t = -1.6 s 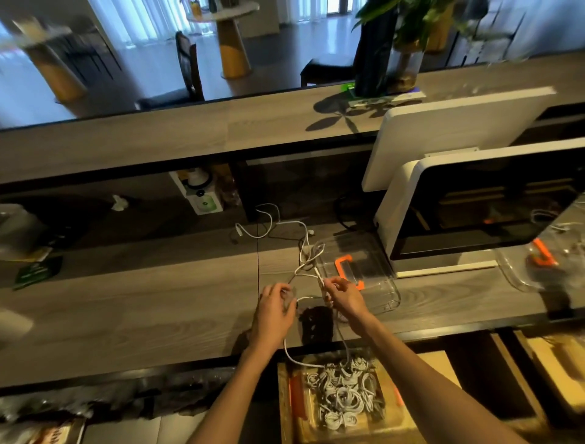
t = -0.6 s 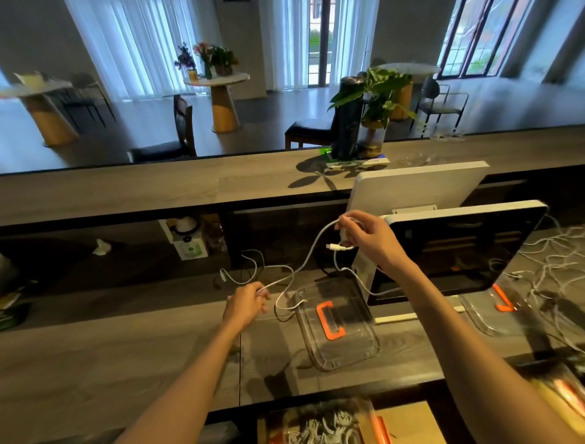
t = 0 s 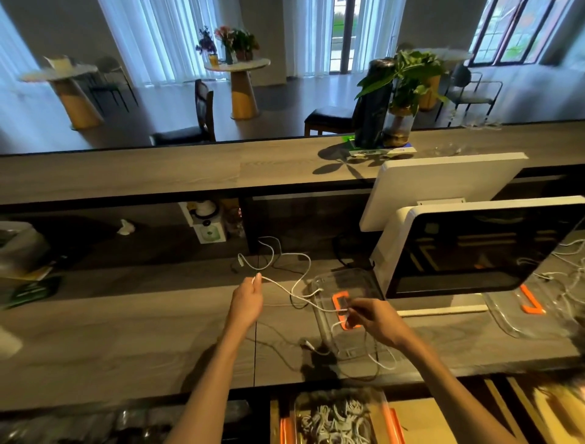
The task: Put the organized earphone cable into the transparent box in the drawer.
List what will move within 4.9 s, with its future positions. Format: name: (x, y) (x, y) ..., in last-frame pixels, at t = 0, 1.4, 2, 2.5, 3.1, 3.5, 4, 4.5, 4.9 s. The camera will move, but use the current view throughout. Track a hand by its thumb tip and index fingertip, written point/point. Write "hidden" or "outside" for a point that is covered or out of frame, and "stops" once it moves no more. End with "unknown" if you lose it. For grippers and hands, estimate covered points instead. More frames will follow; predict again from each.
white earphone cable: (315, 306) (338, 311) (306, 386) (314, 343) (310, 310) (275, 326) (305, 346) (311, 335) (278, 313)
left hand: (256, 274)/(262, 289) (307, 312)/(326, 330) (271, 306)/(287, 315) (310, 315)/(338, 355) (271, 305)/(293, 307) (248, 305)/(270, 300) (301, 315)/(314, 337) (316, 320)/(330, 342) (270, 298)/(291, 293)
right hand: (349, 314)/(340, 313) (351, 311)/(350, 312) (324, 393)/(310, 383) (330, 331)/(328, 321) (357, 318)/(353, 312) (338, 362)/(335, 360) (326, 339)/(318, 335) (331, 324)/(332, 320) (338, 303)/(337, 303)

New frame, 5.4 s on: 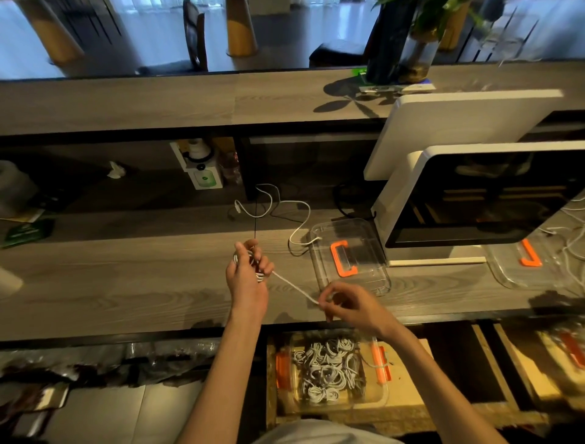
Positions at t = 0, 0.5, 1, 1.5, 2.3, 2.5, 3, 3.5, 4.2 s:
white earphone cable: (258, 267) (295, 287) (303, 280) (267, 270) (303, 289) (312, 292) (291, 284) (282, 287) (308, 294)
left hand: (240, 243)/(259, 243) (300, 257)/(311, 281) (303, 255)/(321, 282) (258, 252)/(277, 253) (289, 254)/(327, 284) (307, 257)/(335, 289) (279, 278)/(287, 271) (280, 264)/(300, 273) (291, 257)/(330, 287)
right hand: (321, 305)/(320, 303) (314, 278)/(306, 281) (321, 265)/(324, 276) (344, 277)/(332, 284) (311, 266)/(307, 267) (311, 265)/(308, 265) (318, 292)/(319, 294) (325, 295)/(325, 299) (306, 277)/(301, 277)

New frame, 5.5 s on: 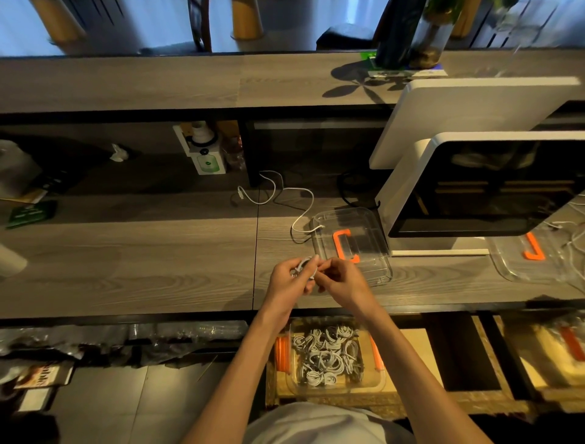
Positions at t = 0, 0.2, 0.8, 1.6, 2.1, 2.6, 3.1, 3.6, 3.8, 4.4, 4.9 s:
white earphone cable: (303, 268) (298, 265) (301, 274) (296, 258) (302, 267) (304, 272) (310, 282) (306, 287) (301, 288) (300, 276) (307, 301)
left hand: (316, 257)/(323, 263) (313, 255)/(312, 258) (296, 245)/(313, 263) (298, 247)/(302, 253) (299, 248)/(307, 248) (304, 250)/(318, 254) (300, 252)/(307, 256) (292, 254)/(308, 270) (282, 258)/(302, 272) (293, 253)/(311, 265) (300, 272)/(322, 290)
right hand: (311, 272)/(314, 273) (312, 273)/(314, 273) (313, 268)/(309, 262) (309, 264)/(309, 259) (315, 260)/(311, 252) (319, 264)/(314, 256) (312, 269)/(307, 258) (304, 273)/(302, 269) (299, 275)/(297, 272) (313, 264)/(310, 258) (317, 294)/(307, 281)

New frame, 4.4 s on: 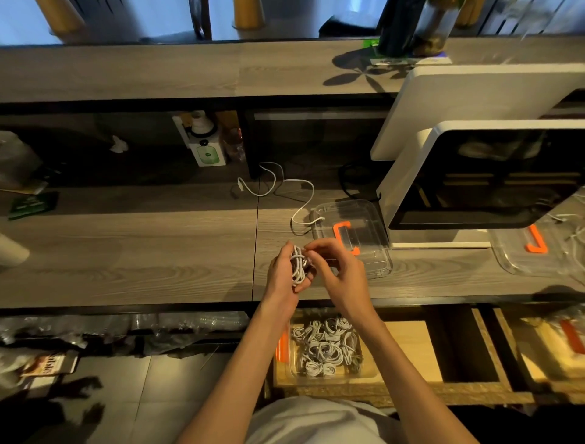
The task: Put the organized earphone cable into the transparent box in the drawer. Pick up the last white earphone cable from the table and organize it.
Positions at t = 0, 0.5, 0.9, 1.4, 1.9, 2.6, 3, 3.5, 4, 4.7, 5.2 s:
white earphone cable: (298, 266) (306, 292) (326, 330) hidden hidden hidden hidden hidden hidden hidden hidden
white earphone cable: (283, 180) (283, 180) (283, 180) (283, 180) (283, 173) (296, 176) (295, 188) (331, 167) (304, 179) (318, 173) (352, 213)
left hand: (292, 244)/(309, 255) (299, 263)/(320, 281) (316, 324)/(318, 331) (305, 324)/(311, 332) (276, 266)/(285, 272) (307, 247)/(310, 243) (277, 197)/(279, 203) (332, 172)/(325, 190) (292, 188)/(282, 202) (299, 193)/(303, 206) (310, 227)/(302, 243)
right hand: (311, 254)/(309, 248) (315, 284)/(306, 271) (338, 332)/(342, 333) (339, 321)/(339, 325) (298, 244)/(303, 220) (338, 217)/(332, 218) (370, 203)/(363, 205) (339, 184)/(334, 154) (370, 183)/(366, 183) (363, 213)/(352, 220) (362, 206)/(351, 212)

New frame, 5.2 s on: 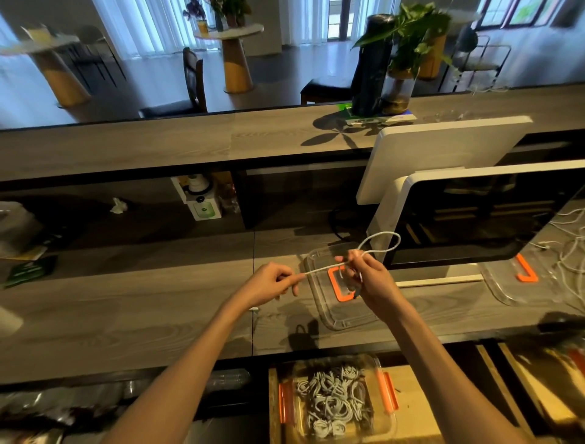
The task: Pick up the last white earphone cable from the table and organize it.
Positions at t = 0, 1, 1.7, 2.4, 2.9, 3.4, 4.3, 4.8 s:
white earphone cable: (340, 264) (324, 324) (351, 310) (344, 299) (320, 353) (326, 331) (286, 306) (307, 317)
left hand: (305, 276)/(298, 292) (266, 273)/(278, 288) (318, 285)/(327, 292) (297, 288)/(310, 279) (290, 297)/(307, 298) (334, 324)/(345, 344) (262, 282)/(281, 278) (308, 289)/(327, 312)
right hand: (351, 252)/(342, 259) (372, 333)/(377, 350) (345, 299)/(337, 297) (351, 311)/(353, 308) (335, 356)/(326, 351) (338, 316)/(333, 312) (331, 348)/(325, 342) (322, 311)/(314, 307)

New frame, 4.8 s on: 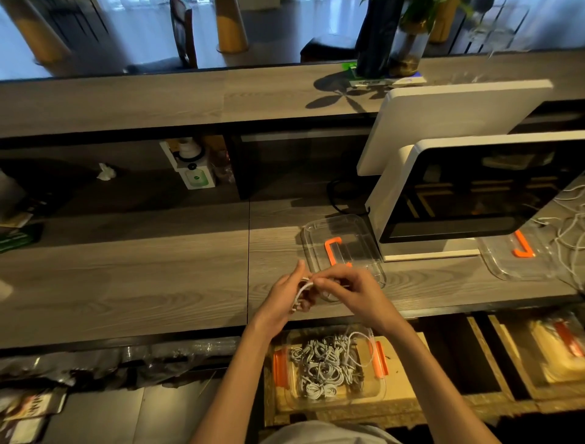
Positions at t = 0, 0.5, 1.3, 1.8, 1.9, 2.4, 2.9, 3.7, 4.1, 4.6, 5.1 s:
white earphone cable: (303, 288) (300, 283) (279, 301) (302, 280) (302, 281) (255, 269) (280, 304) (294, 284) (264, 273) (255, 277) (289, 299)
left hand: (304, 261)/(324, 284) (298, 264)/(320, 273) (266, 248)/(280, 260) (316, 266)/(325, 291) (305, 265)/(323, 283) (242, 251)/(265, 252) (275, 258)/(288, 274) (299, 264)/(314, 287) (258, 254)/(278, 266) (238, 257)/(261, 255) (291, 266)/(298, 291)
right hand: (319, 283)/(310, 279) (328, 264)/(326, 268) (313, 306)/(306, 305) (316, 265)/(316, 268) (322, 263)/(324, 274) (333, 293)/(331, 297) (313, 305)/(307, 309) (323, 276)/(334, 290) (346, 277)/(337, 280) (328, 315)/(323, 313) (314, 305)/(301, 300)

